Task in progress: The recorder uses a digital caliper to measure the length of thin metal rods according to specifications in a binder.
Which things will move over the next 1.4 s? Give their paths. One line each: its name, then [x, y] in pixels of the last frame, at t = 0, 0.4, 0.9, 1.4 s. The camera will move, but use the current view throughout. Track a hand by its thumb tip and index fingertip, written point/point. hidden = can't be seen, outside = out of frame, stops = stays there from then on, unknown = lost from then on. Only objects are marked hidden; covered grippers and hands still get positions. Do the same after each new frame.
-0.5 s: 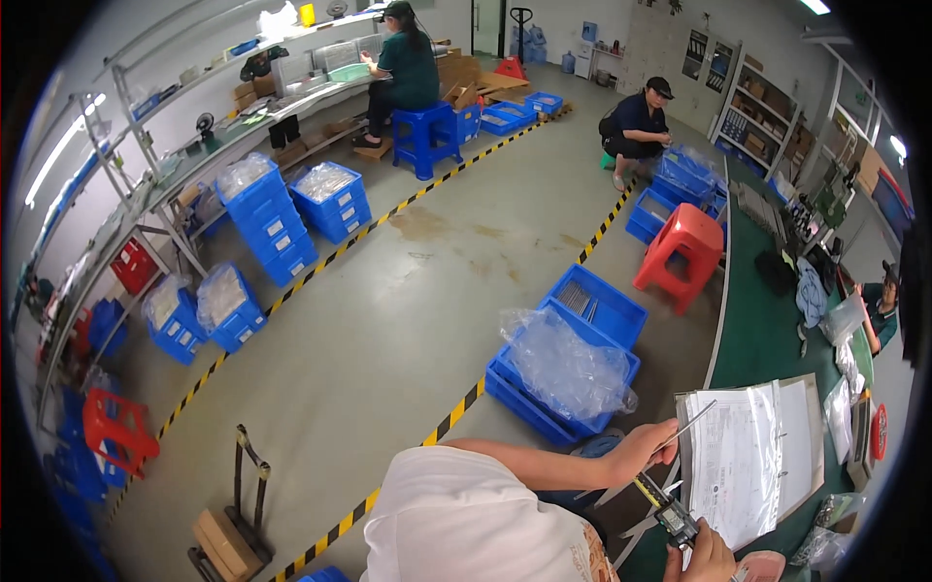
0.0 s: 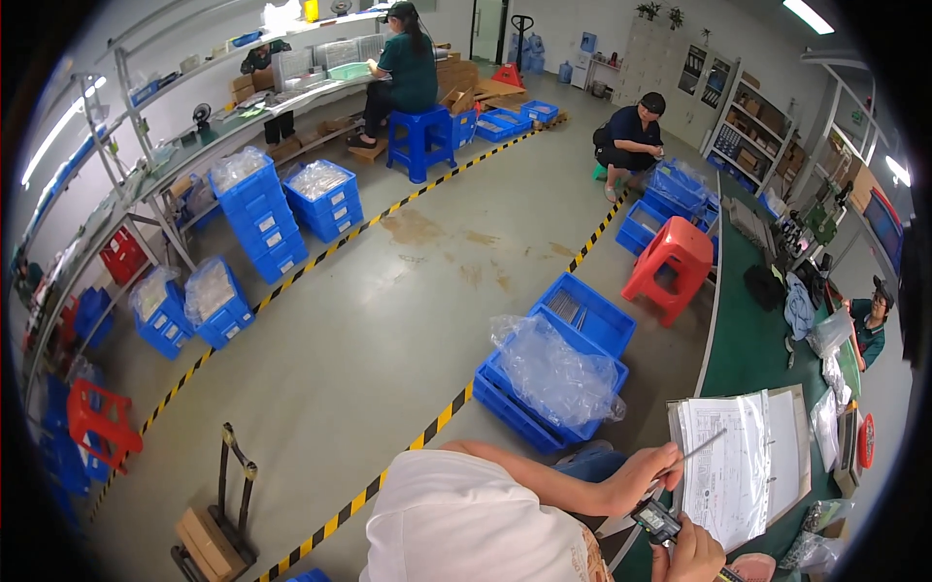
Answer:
digital caliper: [679, 541] [726, 553] outside hidden
thin metal rod: [687, 455] [696, 481] [704, 511] outside
left hand: [674, 442]/[663, 490] [655, 420]/[652, 446] [708, 512]/[699, 509] outside
right hand: [662, 548]/[684, 521] [708, 546]/[734, 536] outside unknown

